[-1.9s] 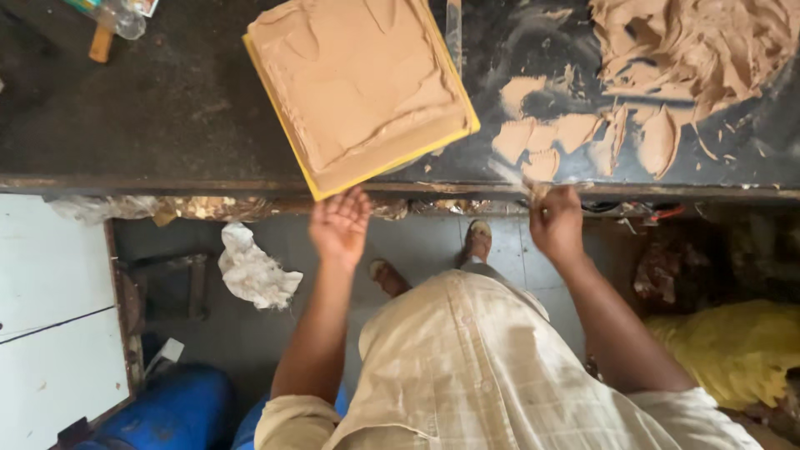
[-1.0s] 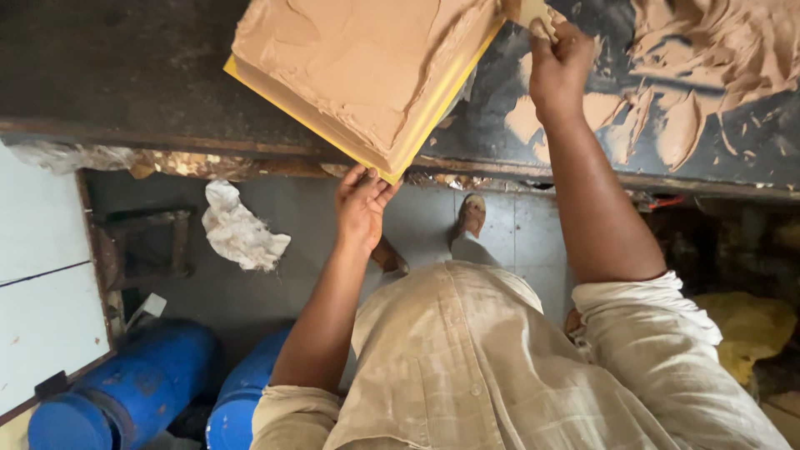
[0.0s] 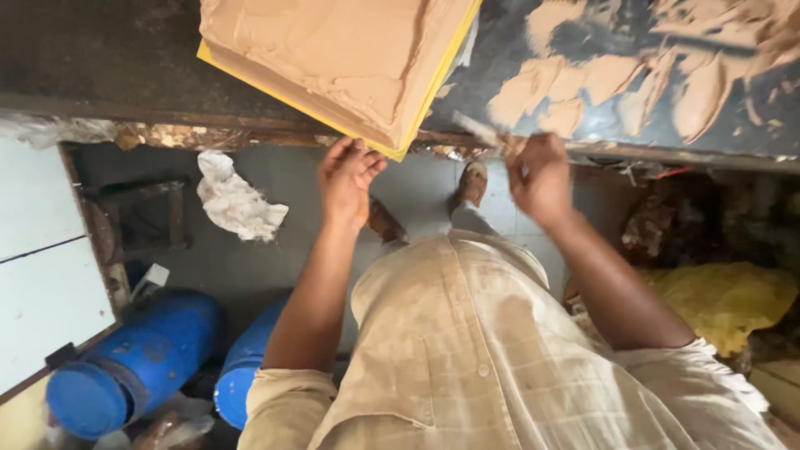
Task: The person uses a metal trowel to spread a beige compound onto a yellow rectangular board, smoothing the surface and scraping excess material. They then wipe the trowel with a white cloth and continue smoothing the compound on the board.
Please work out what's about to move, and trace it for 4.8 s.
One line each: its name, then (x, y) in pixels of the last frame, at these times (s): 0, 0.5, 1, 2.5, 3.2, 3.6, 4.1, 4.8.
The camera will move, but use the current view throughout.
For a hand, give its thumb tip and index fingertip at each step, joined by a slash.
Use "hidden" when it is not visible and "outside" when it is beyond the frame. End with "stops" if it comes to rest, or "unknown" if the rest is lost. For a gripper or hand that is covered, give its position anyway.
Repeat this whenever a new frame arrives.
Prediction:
square frosted cake on yellow board: (340, 44) (355, 42) (369, 18) (349, 16) (364, 37) (371, 44) (392, 38) (370, 11)
beige serrated icing scraper: (485, 132) outside (525, 111) (399, 191) (553, 52) (512, 43) (514, 161) (548, 39)
left hand: (359, 147)/(358, 140) (380, 155)/(380, 152) (406, 142)/(408, 138) (356, 151)/(355, 136) (331, 159)/(329, 146) (350, 163)/(346, 151) (414, 160)/(414, 156) (325, 160)/(329, 141)
right hand: (512, 151)/(513, 160) (507, 17)/(516, 36) (537, 148)/(534, 127) (435, 209)/(420, 192) (558, 94)/(554, 98) (514, 84)/(512, 95) (531, 189)/(528, 187) (565, 79)/(565, 82)

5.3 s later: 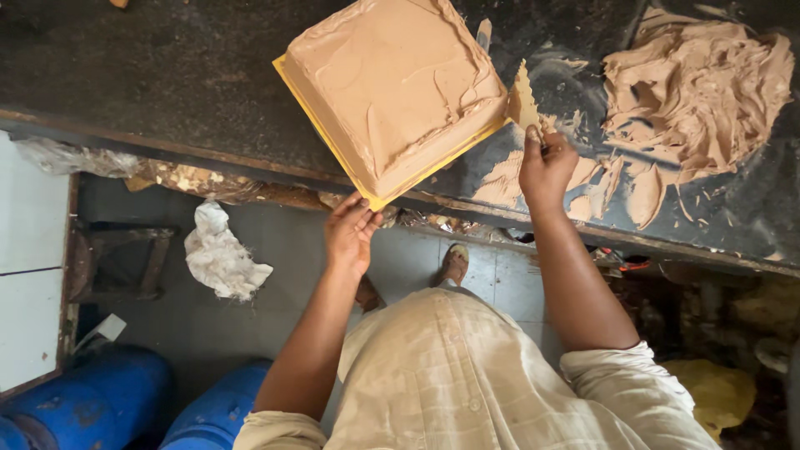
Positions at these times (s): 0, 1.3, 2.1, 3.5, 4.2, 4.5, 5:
square frosted cake on yellow board: (394, 90) (378, 81) (395, 112) (382, 92) (373, 85) (359, 84) (342, 75)
beige serrated icing scraper: (522, 103) (718, 244) hidden hidden hidden hidden hidden
small thin metal scraper: hidden hidden (503, 73) (502, 107) (452, 134) (416, 209) (536, 131)
left hand: (364, 203)/(365, 191) (357, 204)/(351, 193) (410, 214)/(410, 209) (353, 201)/(350, 190) (388, 193)/(380, 188) (391, 197)/(385, 189) (268, 184)/(281, 177)
right hand: (529, 131)/(529, 140) (699, 271)/(689, 273) (505, 71)/(513, 73) (506, 107)/(507, 104) (456, 135)/(453, 136) (437, 214)/(440, 196) (531, 133)/(546, 117)

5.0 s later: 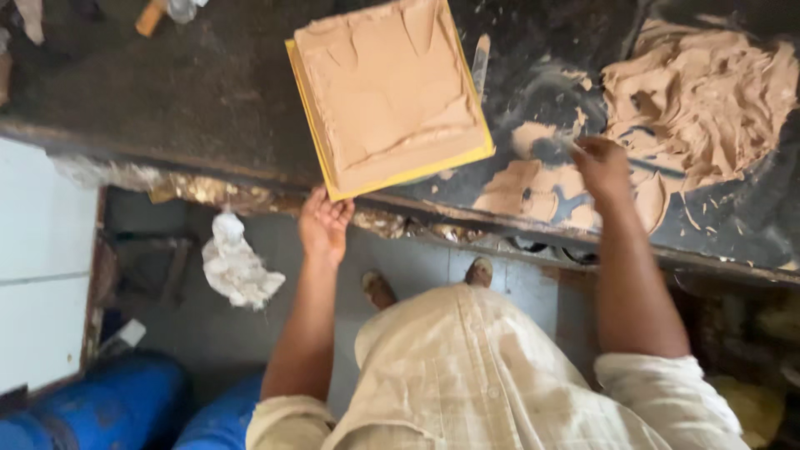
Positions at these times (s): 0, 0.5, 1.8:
square frosted cake on yellow board: (389, 95) (369, 114) (382, 108)
small thin metal scraper: (571, 146) (482, 122) (557, 171)
left hand: (317, 194)/(329, 188) (348, 210)/(347, 205) (384, 212)/(382, 202)
right hand: (567, 148)/(581, 133) (484, 118)/(486, 120) (559, 164)/(561, 154)

